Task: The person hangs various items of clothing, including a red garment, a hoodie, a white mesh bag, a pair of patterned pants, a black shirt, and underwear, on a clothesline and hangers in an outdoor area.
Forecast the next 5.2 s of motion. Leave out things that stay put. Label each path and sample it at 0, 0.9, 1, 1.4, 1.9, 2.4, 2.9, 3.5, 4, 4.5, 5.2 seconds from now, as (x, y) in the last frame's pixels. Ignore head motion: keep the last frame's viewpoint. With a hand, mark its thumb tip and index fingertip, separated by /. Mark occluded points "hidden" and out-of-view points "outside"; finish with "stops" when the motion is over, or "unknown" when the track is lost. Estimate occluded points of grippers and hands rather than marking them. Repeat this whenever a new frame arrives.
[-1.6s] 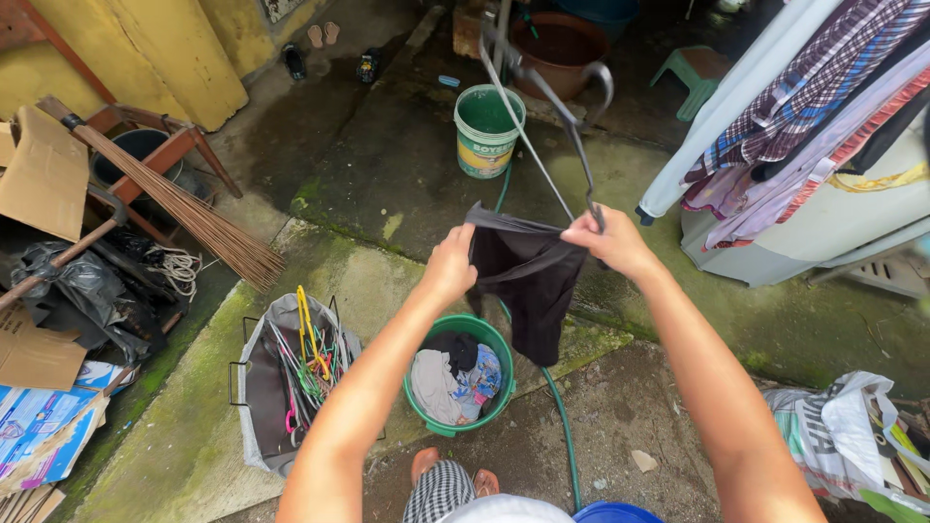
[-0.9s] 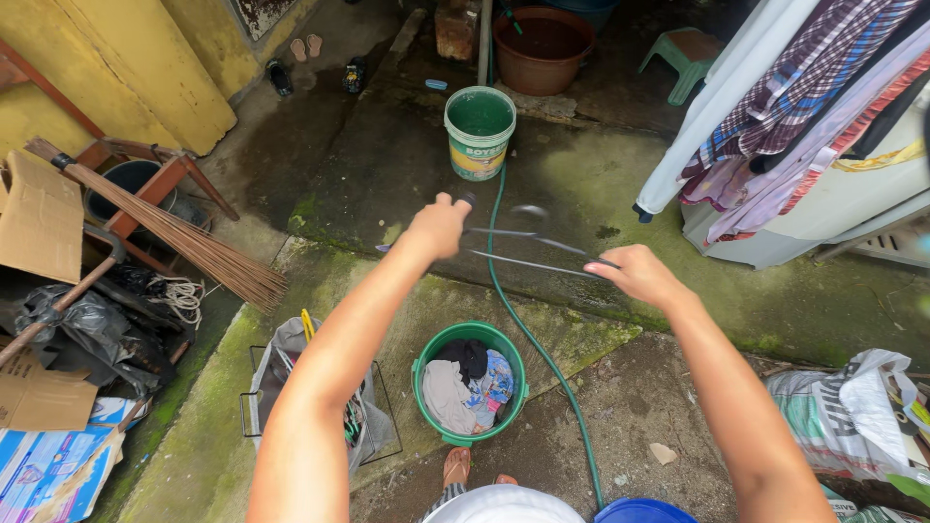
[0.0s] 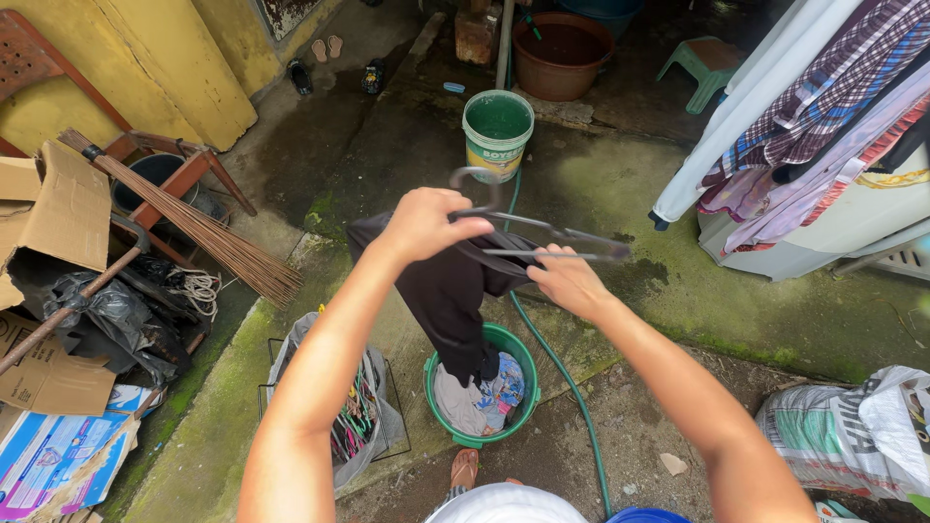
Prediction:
black shirt: (443, 291) (487, 296) (486, 297) (539, 282) (580, 295) (579, 288) (607, 282) (688, 272) (766, 1) outside outside
dark grey clothes hanger: (501, 232) (490, 234) (504, 232) (529, 208) (580, 213) (600, 214) (638, 201) (720, 150) outside outside outside
left hand: (482, 228)/(458, 223) (485, 238)/(457, 235) (501, 230)/(476, 227) (478, 225)/(472, 188) (574, 212)/(579, 205) (601, 205)/(596, 205) (635, 188)/(634, 187) (730, 165)/(719, 129) outside outside outside
right hand: (543, 281)/(536, 274) (593, 294)/(606, 281) (574, 293)/(584, 264) (590, 251)/(599, 240) (628, 258)/(649, 247) (659, 284)/(688, 275) (742, 274)/(740, 273) (733, 201)/(728, 198) outside outside outside

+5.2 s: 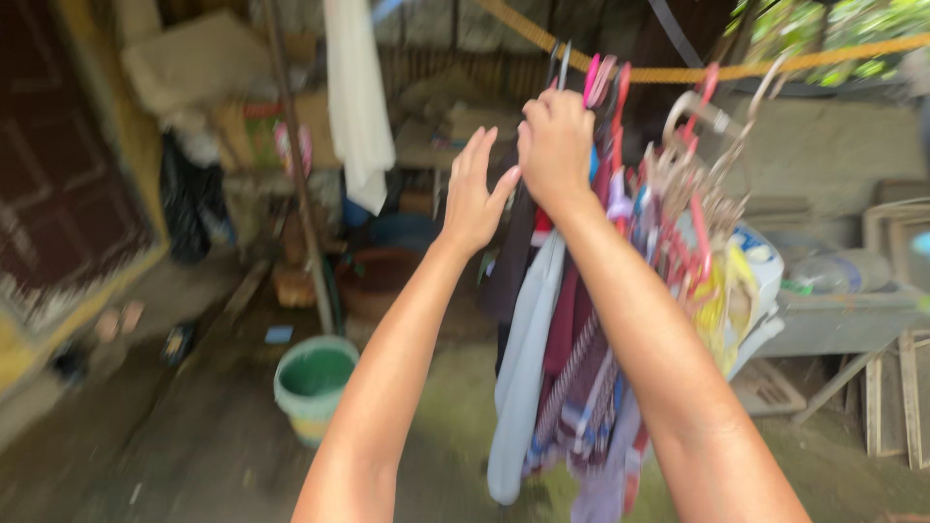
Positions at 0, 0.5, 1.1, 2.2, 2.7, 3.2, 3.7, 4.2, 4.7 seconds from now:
left hand: (515, 171)/(491, 130) (368, 510)/(335, 473) outside outside outside outside outside outside unknown
right hand: (521, 129)/(525, 111) (398, 490)/(388, 473) outside outside outside outside unknown

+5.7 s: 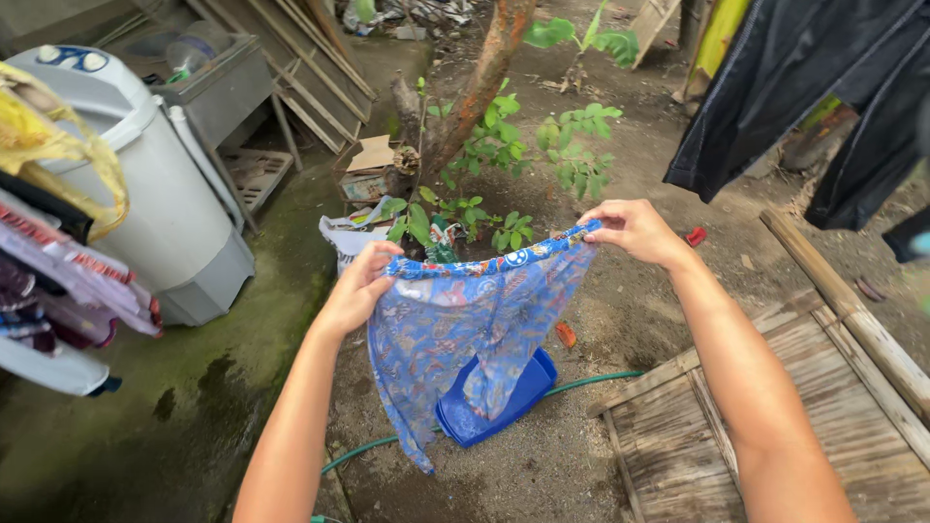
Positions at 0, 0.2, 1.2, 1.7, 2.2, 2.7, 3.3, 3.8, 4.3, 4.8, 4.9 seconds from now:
blue cartoon-print pants: (472, 323) (495, 294) (775, 166) (829, 49) (869, 68) (901, 109) (773, 132) outside outside outside outside
black track pants with white stitching: (806, 87) (806, 87) (806, 87) (806, 87) outside outside stops
left hand: (394, 282)/(401, 255) (462, 246)/(476, 220) (824, 82)/(822, 68) outside outside outside (719, 57)/(712, 43) outside outside outside outside
right hand: (589, 238)/(579, 222) (608, 224)/(606, 212) outside outside outside outside (927, 51)/(921, 51) outside outside outside outside

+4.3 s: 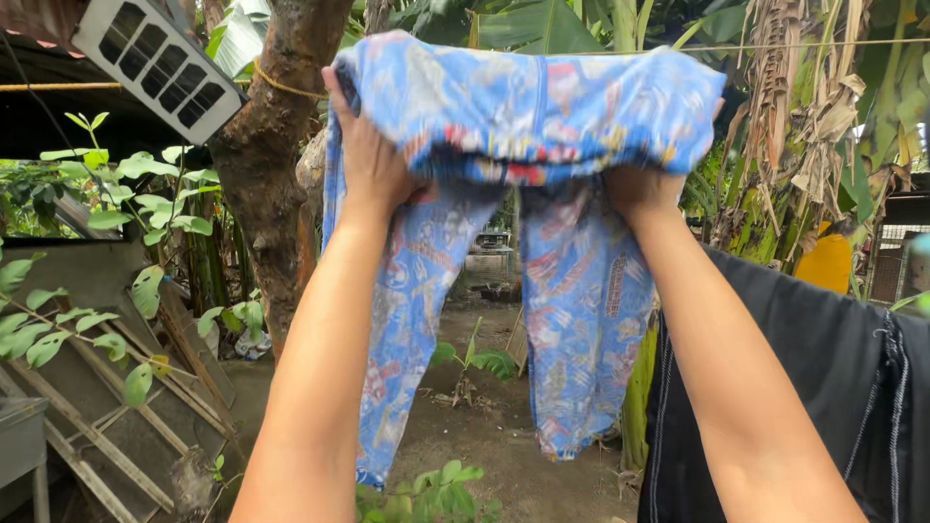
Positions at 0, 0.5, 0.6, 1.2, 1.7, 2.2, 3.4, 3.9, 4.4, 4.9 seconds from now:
blue cartoon-print pants: (516, 174) (492, 274) (487, 282) (491, 268) (480, 315) hidden hidden hidden hidden hidden
left hand: (440, 133)/(418, 99) (374, 152)/(365, 141) (354, 149)/(354, 137) (348, 205)/(346, 158) (269, 419)/(255, 353) unknown
right hand: (604, 131)/(617, 87) (570, 201)/(578, 211) (570, 207)/(586, 221) (565, 239)/(590, 206) (475, 427)/(498, 361) outside unknown

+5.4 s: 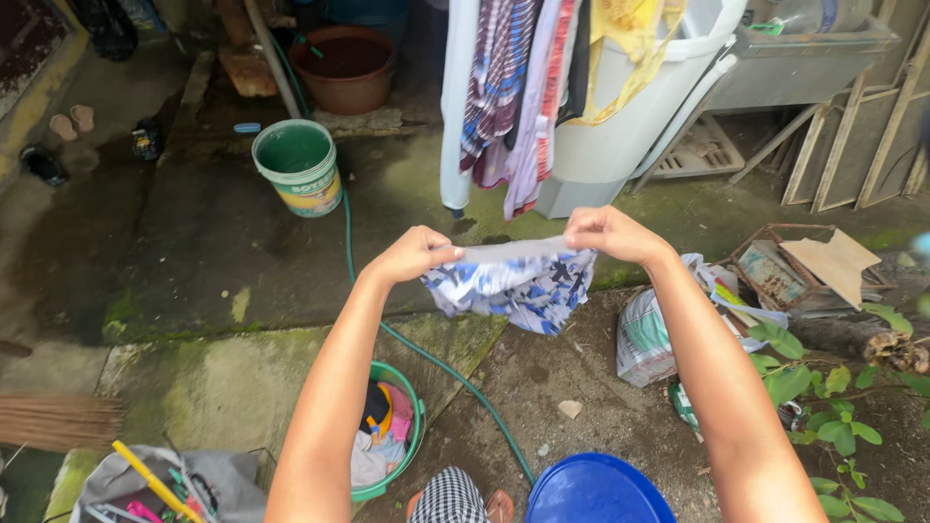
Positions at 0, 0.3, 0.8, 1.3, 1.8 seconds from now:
blue and grey camouflage underwear: (516, 283) (568, 235) (649, 90) outside outside
left hand: (459, 250)/(444, 261) (571, 204)/(576, 170) (614, 98)/(611, 103) outside outside
right hand: (570, 246)/(570, 250) (574, 182)/(573, 189) (640, 100)/(637, 106) outside outside

